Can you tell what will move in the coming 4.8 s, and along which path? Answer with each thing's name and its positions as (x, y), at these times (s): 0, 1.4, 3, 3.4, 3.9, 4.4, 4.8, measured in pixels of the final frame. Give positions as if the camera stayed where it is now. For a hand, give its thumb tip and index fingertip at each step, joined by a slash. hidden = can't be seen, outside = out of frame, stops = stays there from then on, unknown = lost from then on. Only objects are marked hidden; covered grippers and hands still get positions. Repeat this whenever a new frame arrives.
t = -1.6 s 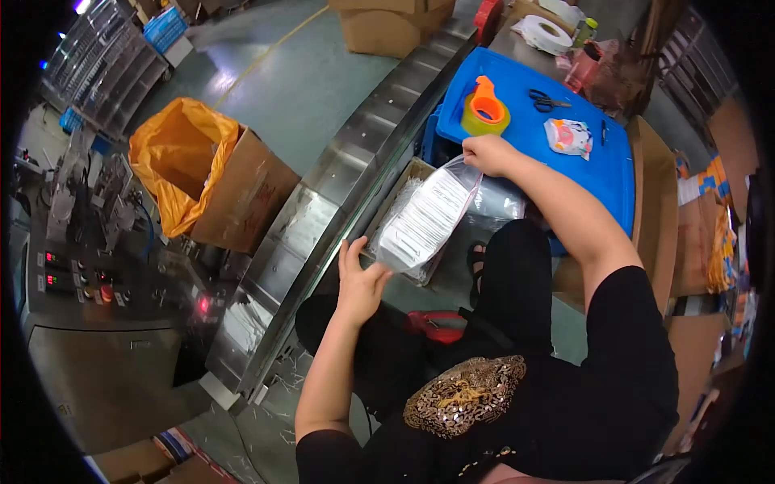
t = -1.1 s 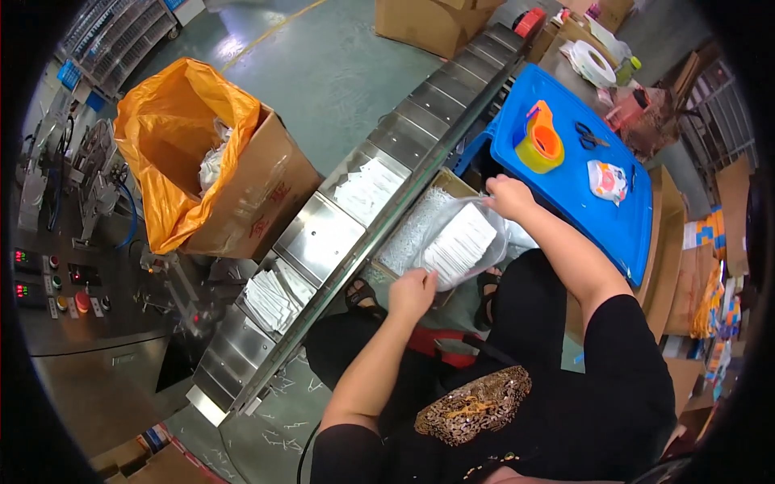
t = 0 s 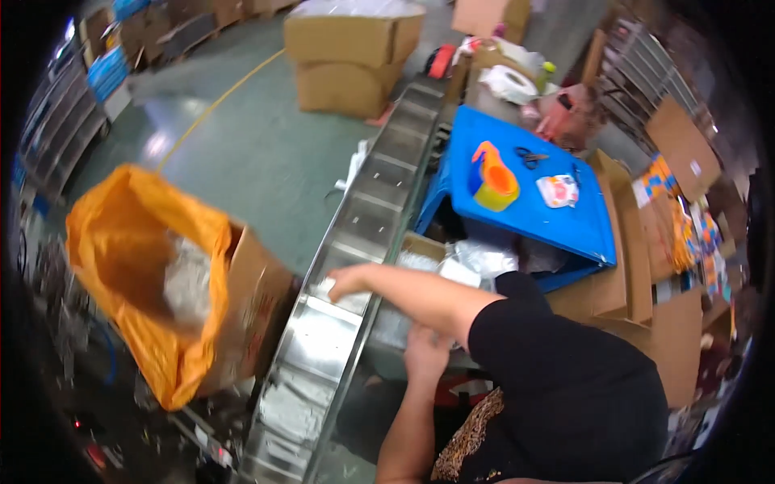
clear zip bag of white packets: (458, 276) (488, 302) (452, 281) (449, 287) (446, 303) (496, 314) (682, 333)
bunch of white paper-wrapped packets: (329, 288) (563, 358) hidden hidden hidden hidden hidden
left hand: (448, 331)/(436, 311) (535, 334)/(523, 320) (444, 334)/(424, 304) (443, 336)/(422, 306) (442, 352)/(433, 345) (440, 396)/(441, 391) (621, 433)/(629, 430)
right hand: (340, 294)/(333, 270) (530, 374)/(537, 333) (431, 332)/(425, 281) (436, 314)/(437, 261) (438, 288)/(436, 251) (530, 253)/(522, 248) (702, 267)/(698, 257)

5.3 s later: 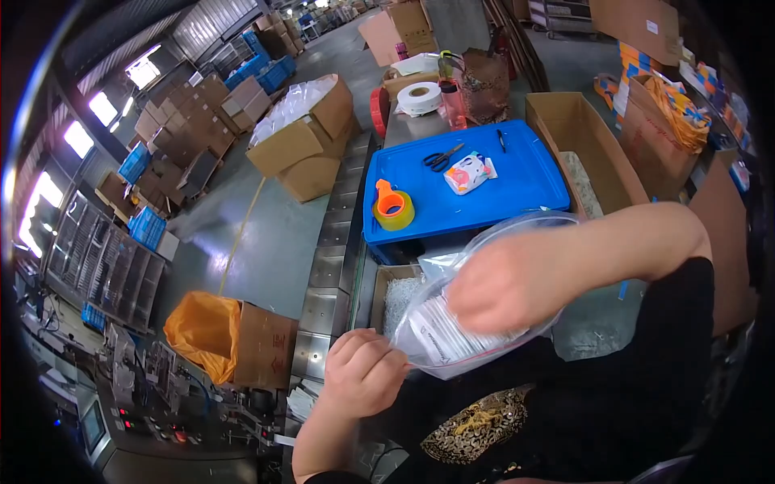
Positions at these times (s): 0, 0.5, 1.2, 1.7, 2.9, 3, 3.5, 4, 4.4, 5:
clear zip bag of white packets: (466, 317) (497, 313) (467, 310) (471, 305) (448, 328) (461, 317) (458, 315) (453, 319) (472, 299) (481, 291)
left hand: (409, 363)/(402, 357) (419, 351)/(412, 345) (429, 323)/(422, 317) (435, 334)/(428, 331) (476, 320)/(470, 310) (467, 327)/(460, 317) (490, 298)/(485, 286) (483, 311)/(479, 299) (475, 305)/(473, 300) (390, 358)/(388, 352)
right hand: (497, 315)/(478, 311) (452, 358)/(445, 355) (454, 323)/(453, 312) (450, 330)/(446, 321) (508, 280)/(499, 274) (519, 266)/(514, 260) (523, 253)/(513, 250) (538, 245)/(532, 239) (498, 287)/(497, 282) (550, 237)/(552, 230)

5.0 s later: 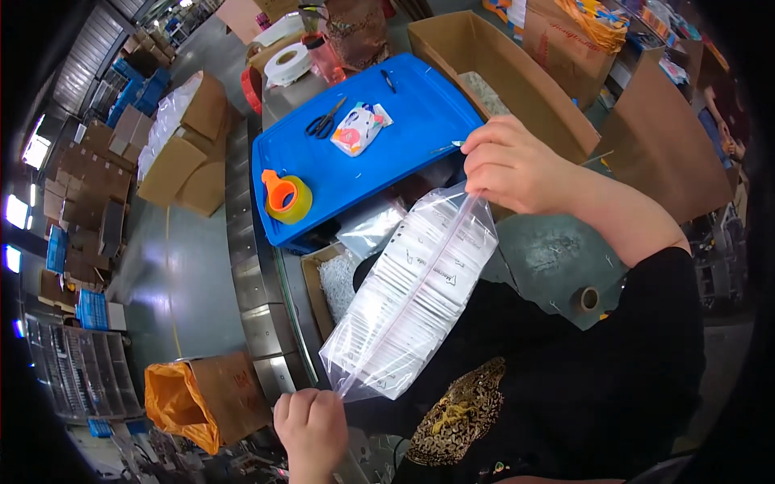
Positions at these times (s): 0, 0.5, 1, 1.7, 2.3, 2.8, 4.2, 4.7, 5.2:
clear zip bag of white packets: (409, 294) (385, 326) (362, 338) (372, 351) (385, 337) (395, 324) (399, 311) stops
left hand: (339, 396)/(333, 392) (306, 420)/(296, 430) (284, 362)/(300, 343) (305, 395)/(319, 356) (342, 386)/(348, 341) (367, 382)/(372, 338) (355, 340)/(383, 304) unknown
right hand: (480, 195)/(481, 187) (513, 146)/(515, 143) (389, 308)/(363, 266) (392, 367)/(347, 318) (404, 368)/(404, 342) (414, 340)/(415, 316) (415, 327)/(419, 312) (418, 318)/(421, 309) (405, 313)/(406, 302)

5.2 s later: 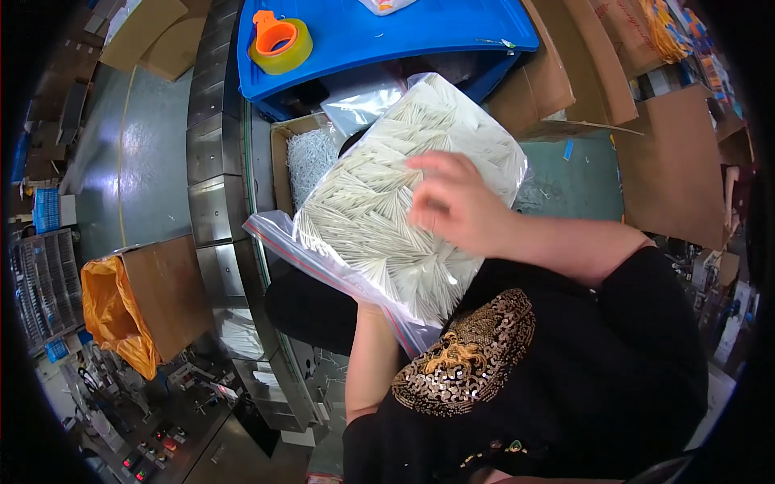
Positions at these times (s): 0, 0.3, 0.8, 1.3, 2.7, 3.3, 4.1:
clear zip bag of white packets: (402, 206) (407, 199) (403, 206) (419, 210) (405, 223) (408, 220) (412, 220)
right hand: (422, 207)/(425, 192) (380, 265)/(352, 189) (431, 114)/(423, 69) (507, 69)/(462, 69) (404, 188)/(387, 185) (408, 192)/(407, 186) (407, 161)/(397, 153)

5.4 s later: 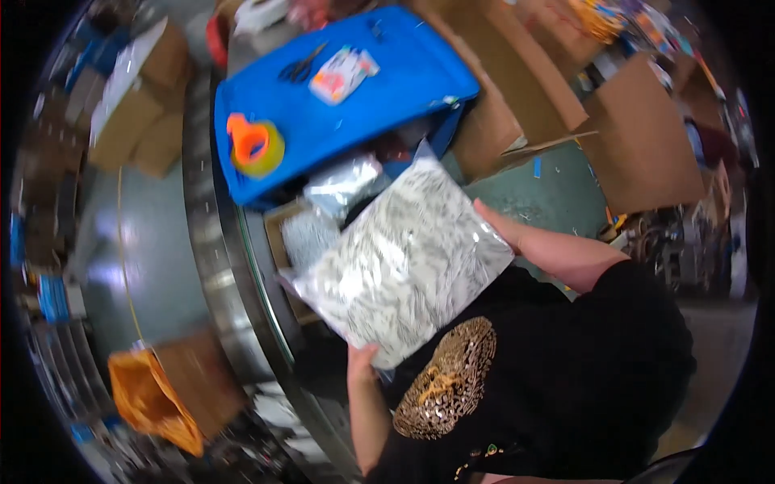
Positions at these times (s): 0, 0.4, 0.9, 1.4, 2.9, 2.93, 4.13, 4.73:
clear zip bag of white packets: (403, 264) (345, 170) (559, 1) (544, 73) (572, 74) (572, 74) (507, 97) (508, 107)
left hand: (376, 345)/(364, 319) (280, 320)/(303, 272) (440, 144)/(370, 92) (405, 220)/(385, 191) (581, 141)/(569, 129) (580, 129)/(571, 119) (517, 125)/(518, 117) (532, 129)/(531, 119)
right hand: (476, 195)/(445, 214) (492, 146)/(426, 132) (547, 61)/(508, 39) (550, 98)/(542, 109) (618, 207)/(614, 200) (621, 199)/(616, 193) (502, 132)/(499, 136) (499, 160)/(508, 173)

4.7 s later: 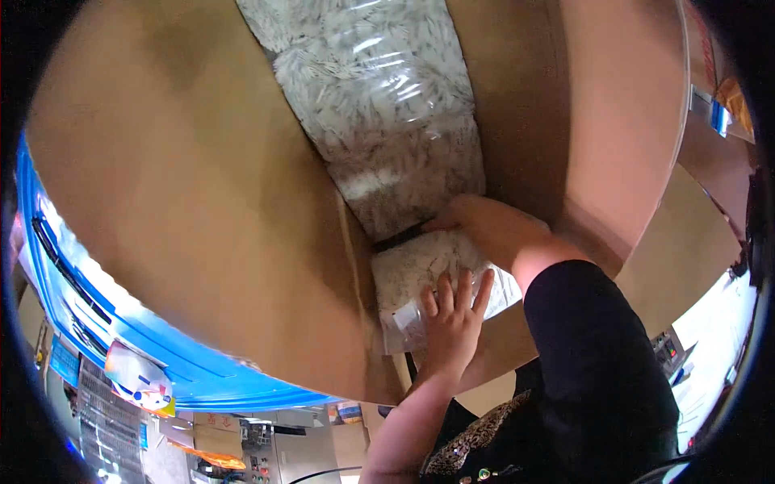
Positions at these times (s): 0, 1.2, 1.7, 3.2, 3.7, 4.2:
clear zip bag of white packets: (436, 281) (438, 287) (463, 270) (443, 268) (429, 265) (406, 269)
left hand: (467, 308)/(478, 276) (401, 249)/(393, 244) (408, 244)/(400, 237) (394, 253)/(377, 249) (364, 244)/(359, 229) (391, 292)/(389, 270)
right hand: (411, 240)/(426, 230) (425, 252)/(429, 234) (437, 252)/(444, 224) (433, 295)/(417, 270) (413, 286)/(399, 259) (450, 299)/(448, 290)

